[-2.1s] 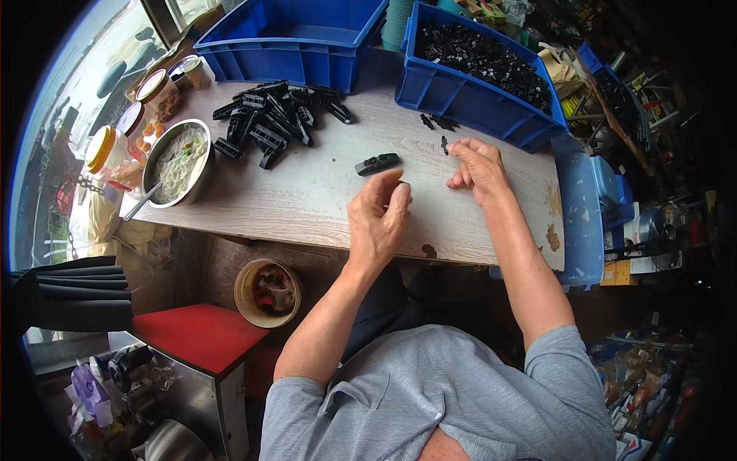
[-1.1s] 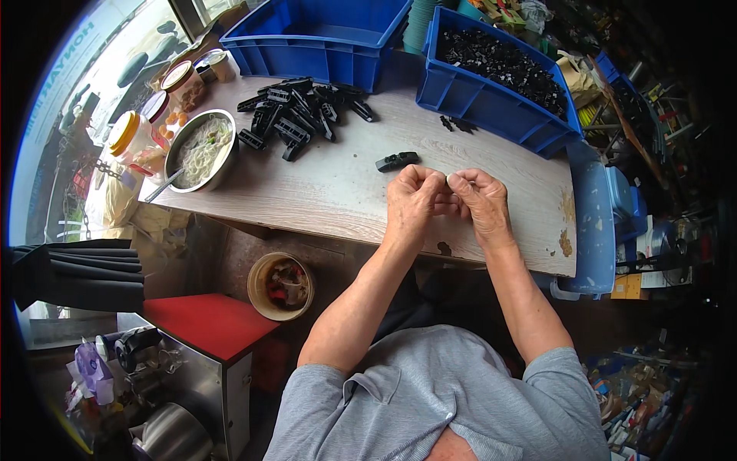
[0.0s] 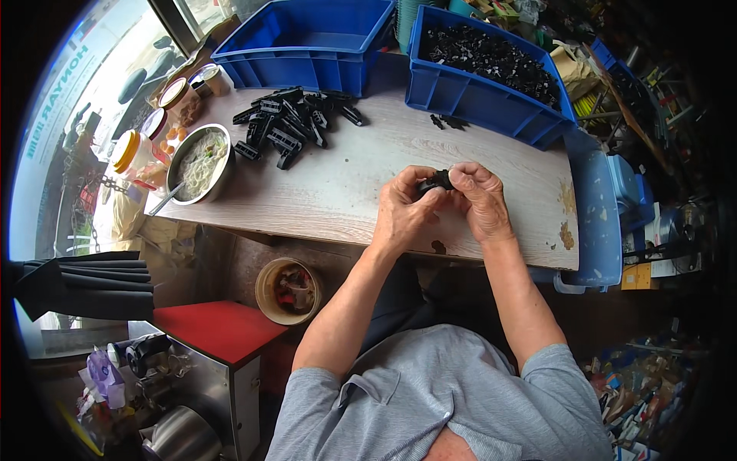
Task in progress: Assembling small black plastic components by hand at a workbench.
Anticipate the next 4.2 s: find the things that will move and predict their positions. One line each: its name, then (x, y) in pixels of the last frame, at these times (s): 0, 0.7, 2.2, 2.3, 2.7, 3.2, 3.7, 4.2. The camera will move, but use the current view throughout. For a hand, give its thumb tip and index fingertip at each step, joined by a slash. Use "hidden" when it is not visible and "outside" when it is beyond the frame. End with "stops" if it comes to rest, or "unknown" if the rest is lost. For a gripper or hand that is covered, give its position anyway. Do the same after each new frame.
black oblong plastic housing: (431, 183) (439, 183) (560, 163) hidden hidden hidden hidden hidden
black oblong plastic housing: (351, 114) (351, 114) (402, 141) (402, 142) (406, 150) (411, 157) (406, 147) (419, 161)
left hand: (441, 187)/(439, 178) (430, 178)/(432, 181) (390, 160)/(398, 143) (384, 161)/(400, 144) (386, 170)/(409, 152) (398, 181)/(413, 167) (402, 153)/(398, 151) (411, 180)/(416, 170)
right hand: (454, 173)/(452, 172) (448, 171)/(448, 182) (569, 168)/(559, 179) (542, 157)/(538, 165) (480, 135)/(481, 138) (455, 127)/(458, 126) (456, 129)/(458, 128) (463, 136)/(465, 137)

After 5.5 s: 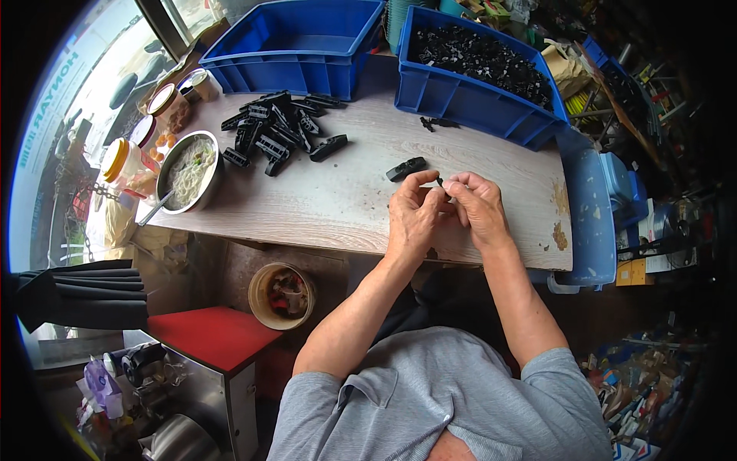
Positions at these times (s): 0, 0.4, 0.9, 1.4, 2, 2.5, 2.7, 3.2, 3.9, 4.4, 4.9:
black oblong plastic housing: (407, 168) (407, 168) (407, 168) (401, 159) (421, 177) (442, 193) (442, 192) (448, 191) (456, 190) (567, 188) hidden
small black clip with spring: hidden hidden hidden (427, 123) (427, 123) (427, 123) (427, 123) (427, 123) (427, 123) (442, 149) (456, 175)
left hand: (439, 188)/(435, 175) (438, 183)/(435, 187) (439, 189)/(437, 187) (427, 178)/(413, 169) (417, 190)/(412, 178) (456, 200)/(449, 189) (457, 198)/(449, 190) (441, 183)/(441, 188) (443, 168)/(437, 156) (420, 138)/(422, 132) (448, 168)/(450, 173)
right hand: (449, 184)/(446, 187) (451, 193)/(448, 192) (456, 187)/(454, 189) (462, 181)/(461, 184) (466, 180)/(462, 179) (465, 185)/(462, 185) (464, 185)/(460, 184) (457, 178)/(455, 187) (472, 177)/(472, 194) (580, 186)/(570, 193) (473, 174)/(469, 170)

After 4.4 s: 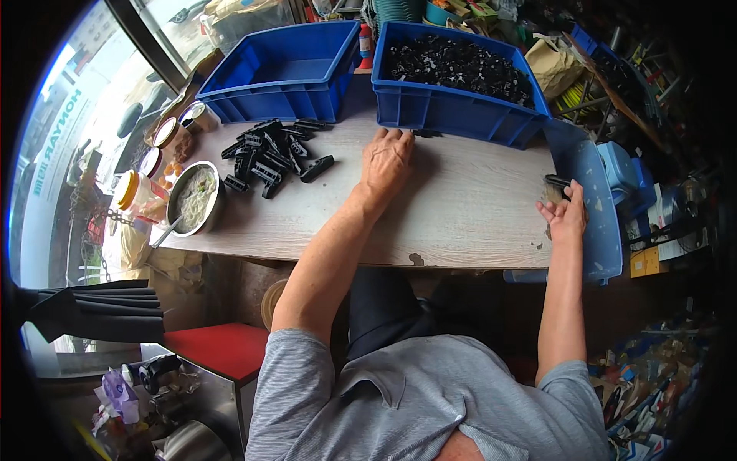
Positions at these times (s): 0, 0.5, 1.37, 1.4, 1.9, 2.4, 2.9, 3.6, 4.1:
black oblong plastic housing: (317, 168) (317, 168) (317, 168) (319, 169) (348, 176) (344, 171) (350, 178) (400, 196) (411, 203)
small black clip with spring: (425, 158) (441, 183) (446, 194) stops
left hand: (406, 150)/(407, 144) (430, 177)/(434, 182) (376, 176)/(366, 165) (352, 169)/(341, 157) (339, 192)/(342, 174) (353, 187)/(344, 175) (353, 185)/(344, 182) (400, 201)/(396, 188) (410, 210)/(401, 200)
right hand: (572, 178)/(563, 187) (455, 180)/(452, 176) (454, 188)/(454, 191) stops

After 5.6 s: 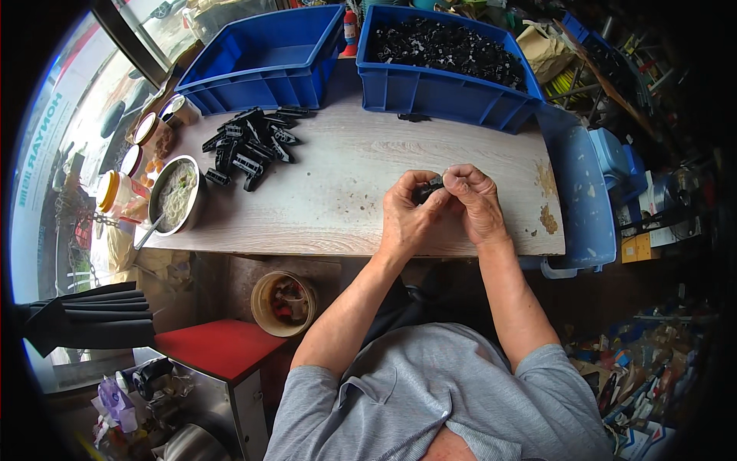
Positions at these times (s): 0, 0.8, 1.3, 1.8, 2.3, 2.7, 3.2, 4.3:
black oblong plastic housing: (427, 188) (436, 187) (433, 189) (504, 166) hidden hidden hidden hidden
black oblong plastic housing: hidden hidden hidden hidden hidden hidden (254, 180) (412, 188)
small black clip with spring: hidden hidden hidden hidden hidden hidden (442, 176) (426, 179)
left hand: (445, 190)/(438, 182) (431, 176)/(434, 181) (426, 179)/(429, 179) (401, 126)/(403, 117) (406, 142)/(407, 133) (440, 186)/(443, 174) (260, 177)/(245, 170) (424, 193)/(419, 182)
right hand: (450, 179)/(450, 178) (445, 172)/(442, 177) (437, 173)/(448, 194) (516, 162)/(515, 180) (531, 160)/(524, 168) (450, 172)/(449, 178) (450, 170)/(453, 175) (436, 177)/(434, 175)

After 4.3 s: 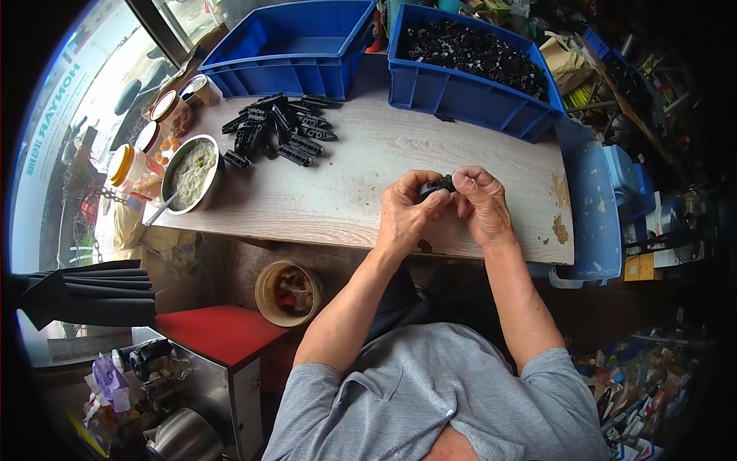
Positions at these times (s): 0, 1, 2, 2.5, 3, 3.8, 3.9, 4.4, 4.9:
black oblong plastic housing: (295, 156) (295, 156) (295, 156) (295, 156) (295, 156) (302, 155) (312, 158) (360, 152) (363, 157)
black oblong plastic housing: (306, 145) (306, 145) (306, 145) (306, 145) (306, 145) (306, 145) (306, 145) (329, 142) (329, 141)
small black clip with spring: (444, 118) (444, 118) (450, 127) (455, 142) (460, 161) (463, 182) (463, 181) (462, 179) (464, 175)
left hand: (445, 192)/(441, 181) (428, 182)/(430, 184) (436, 131)/(438, 124) (444, 144)/(450, 131) (456, 159)/(453, 161) (294, 172)/(298, 148) (304, 174)/(310, 152) (350, 169)/(353, 149) (363, 166)/(356, 154)
right hand: (458, 178)/(456, 176) (443, 178)/(450, 197) (586, 182)/(577, 190) (507, 166)/(508, 174) (478, 166)/(474, 168) (471, 173)/(474, 180) (472, 173)/(475, 180) (472, 169)/(475, 178) (474, 168)/(474, 172)

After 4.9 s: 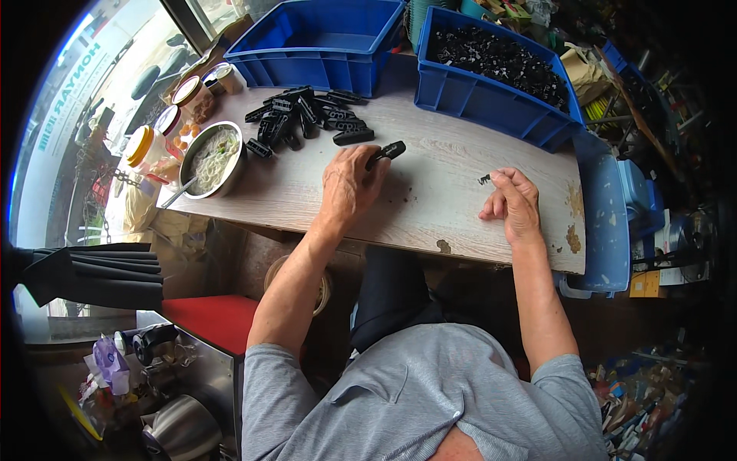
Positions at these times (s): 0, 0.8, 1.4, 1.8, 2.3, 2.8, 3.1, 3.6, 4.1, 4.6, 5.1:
black oblong plastic housing: (386, 154) (454, 185) (461, 185) (455, 189) (494, 183) hidden hidden hidden hidden hidden hidden
small black clip with spring: (484, 179) (466, 176) hidden hidden hidden hidden hidden hidden hidden hidden hidden
left hand: (386, 163)/(379, 152) (467, 191)/(463, 181) (454, 179)/(455, 182) (448, 179)/(451, 183) (454, 188)/(456, 186) (458, 196)/(457, 194) (455, 197)/(454, 196) (453, 197)/(453, 196) (484, 73)/(468, 41) (481, 78)/(466, 57) (481, 74)/(470, 59)
right hand: (494, 173)/(493, 177) (475, 175)/(471, 174) (473, 174)/(472, 189) (463, 179)/(465, 196) (513, 177)/(507, 192) (601, 203)/(587, 206) (569, 196)/(565, 207) (551, 182)/(548, 192) (555, 182)/(551, 191) (555, 184)/(551, 192) (558, 187)/(553, 197)

